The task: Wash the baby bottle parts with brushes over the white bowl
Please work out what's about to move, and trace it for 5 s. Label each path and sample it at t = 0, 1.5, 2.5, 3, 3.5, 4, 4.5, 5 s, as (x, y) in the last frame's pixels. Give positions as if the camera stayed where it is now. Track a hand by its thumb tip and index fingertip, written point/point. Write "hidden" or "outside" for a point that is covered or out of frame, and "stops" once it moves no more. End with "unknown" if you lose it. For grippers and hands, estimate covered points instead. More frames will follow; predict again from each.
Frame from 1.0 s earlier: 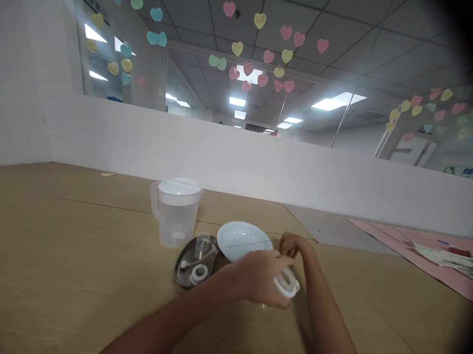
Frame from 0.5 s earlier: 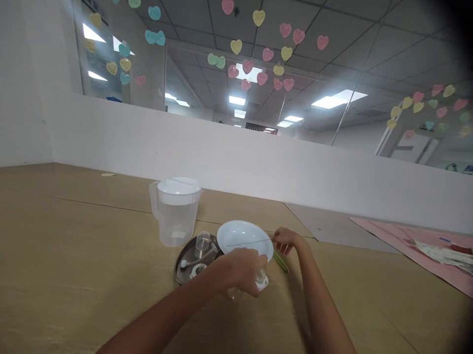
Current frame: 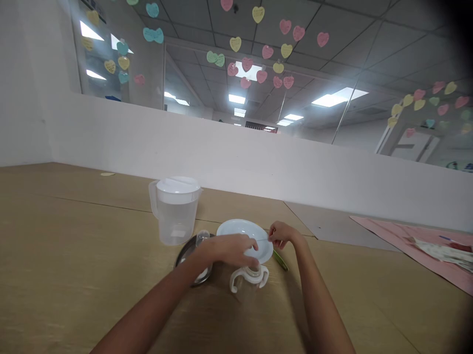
thin wire straw brush: (262, 239) (310, 207) (262, 209) (271, 207) (285, 205) (286, 202) (256, 225) (245, 245)
clear weighted straw with disc top: hidden (243, 213) (251, 214) (249, 206) (258, 211) (240, 238) (242, 241) (249, 218)
left hand: (256, 266)/(257, 254) (241, 214)/(244, 219) (253, 216)/(254, 223) (253, 208)/(257, 213) (255, 213)/(260, 212) (239, 233)/(242, 236) (239, 243)/(244, 249) (250, 219)/(253, 226)
right hand: (272, 241)/(271, 240) (317, 195)/(289, 213) (269, 200)/(262, 210) (258, 199)/(251, 194) (305, 196)/(290, 198) (306, 186)/(296, 193) (260, 213)/(259, 219) (259, 206)/(252, 207)

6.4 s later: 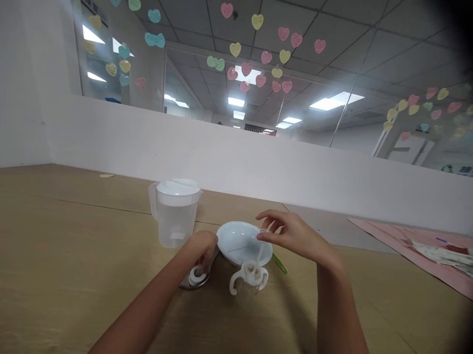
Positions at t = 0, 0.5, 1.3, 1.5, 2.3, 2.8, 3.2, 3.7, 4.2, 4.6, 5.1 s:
clear weighted straw with disc top: (261, 253) (265, 247) (263, 244) (262, 248) (260, 248) (248, 278) stops
white collar ring with clear nipple: (197, 276) (205, 257) (230, 225) (230, 225) (230, 228) (232, 227) (235, 217) (245, 207) (243, 210) (238, 207) (237, 209)
left hand: (203, 276)/(205, 266) (204, 250)/(216, 245) (230, 213)/(238, 213) (231, 212)/(238, 213) (232, 216)/(237, 218) (234, 213)/(240, 213) (234, 200)/(242, 199) (245, 200)/(246, 201) (242, 206)/(244, 206) (237, 201)/(243, 197) (236, 204)/(237, 205)
right hand: (260, 234)/(257, 221) (263, 227)/(262, 216) (262, 226)/(261, 216) (263, 227)/(262, 217) (262, 222)/(261, 216) (245, 259)/(242, 238) (243, 216)/(237, 212) (249, 203)/(247, 203) (244, 205)/(248, 210) (243, 205)/(241, 200) (242, 206)/(240, 200)

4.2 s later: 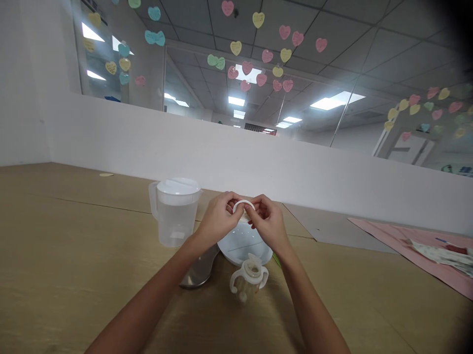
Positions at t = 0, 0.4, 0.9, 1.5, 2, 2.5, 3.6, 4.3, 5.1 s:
left hand: (243, 205)/(244, 205) (238, 201)/(243, 197) (236, 203)/(238, 204) (240, 204)/(242, 205) (239, 201)/(244, 198) (238, 199)/(240, 196) (241, 203)/(247, 203) (245, 203)/(251, 197) (241, 201)/(247, 196)
right hand: (245, 205)/(249, 209) (243, 205)/(242, 200) (243, 206)/(240, 200) (247, 207)/(241, 200) (245, 203)/(243, 199) (245, 202)/(241, 199) (249, 205)/(244, 198) stops

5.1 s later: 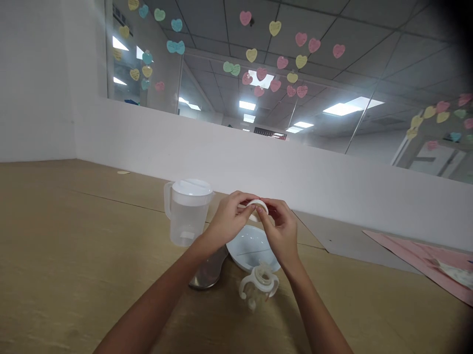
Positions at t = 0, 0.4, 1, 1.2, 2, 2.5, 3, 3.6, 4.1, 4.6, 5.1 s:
white collar ring with clear nipple: (257, 208) (259, 211) (263, 209) (260, 208) (260, 207) (261, 210) (263, 213) (276, 222) (273, 256) (260, 265) (257, 275)
left hand: (256, 206)/(262, 201) (253, 211)/(259, 210) (257, 208)/(265, 207) (254, 208)/(261, 206) (255, 209)/(261, 203) (266, 206)/(263, 201) (261, 212)/(263, 201) (273, 302)/(280, 272) (251, 289)/(264, 265) (244, 289)/(255, 267) (246, 290)/(250, 272)
right hand: (261, 209)/(260, 202) (264, 212)/(260, 207) (268, 210)/(262, 204) (267, 212)/(260, 204) (266, 212)/(262, 199) (277, 204)/(269, 197) (273, 205)/(272, 209) (282, 214)/(279, 216) (278, 251)/(276, 252) (265, 258)/(257, 259) (269, 261)/(254, 268)

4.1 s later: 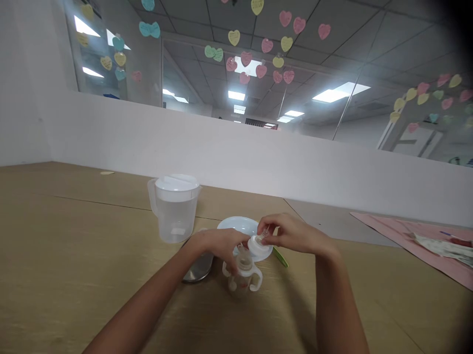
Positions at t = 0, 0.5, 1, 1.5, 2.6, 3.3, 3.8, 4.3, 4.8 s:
clear baby bottle with white handles: (242, 276) (242, 276) (240, 277) (239, 276) (237, 276) (238, 277) (233, 272) stops
white collar ring with clear nipple: (258, 245) (247, 254) (244, 264) (243, 264) (241, 264) (242, 268) (236, 262) stops
clear bottle cap: hidden hidden hidden hidden hidden hidden (203, 240) (230, 226) (238, 243)
left hand: (238, 278)/(252, 254) (232, 279)/(244, 257) (235, 280)/(240, 262) (232, 282)/(237, 265) (230, 279)/(235, 264) (230, 282)/(233, 266) (207, 240)/(210, 236) (226, 224)/(232, 214) (236, 254)/(241, 240)
right hand: (264, 240)/(262, 240) (253, 248)/(245, 249) (257, 249)/(241, 258) (242, 264)/(243, 252) (235, 258)/(238, 244) (236, 262)/(241, 259) (230, 262)/(239, 252) (243, 238)/(240, 220) (245, 264)/(241, 245)

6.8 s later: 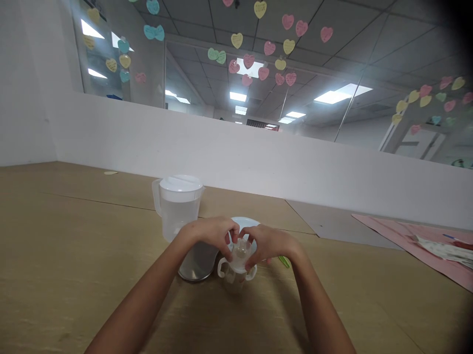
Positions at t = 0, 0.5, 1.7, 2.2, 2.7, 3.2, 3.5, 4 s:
clear bottle cap: (241, 251) (241, 249) (242, 249) (261, 230) hidden hidden hidden hidden
left hand: (231, 261)/(234, 242) (223, 261)/(232, 242) (226, 278)/(229, 266) (225, 279)/(234, 263) (226, 279)/(236, 264) (224, 280)/(229, 267) (225, 279)/(232, 266) (228, 278)/(232, 267)
right hand: (249, 271)/(240, 240) (245, 259)/(242, 232) (237, 260)/(241, 246) (262, 238)/(262, 224) (247, 241)/(247, 243) (231, 267)/(239, 259) (234, 269)/(238, 259) (235, 271)/(234, 259)

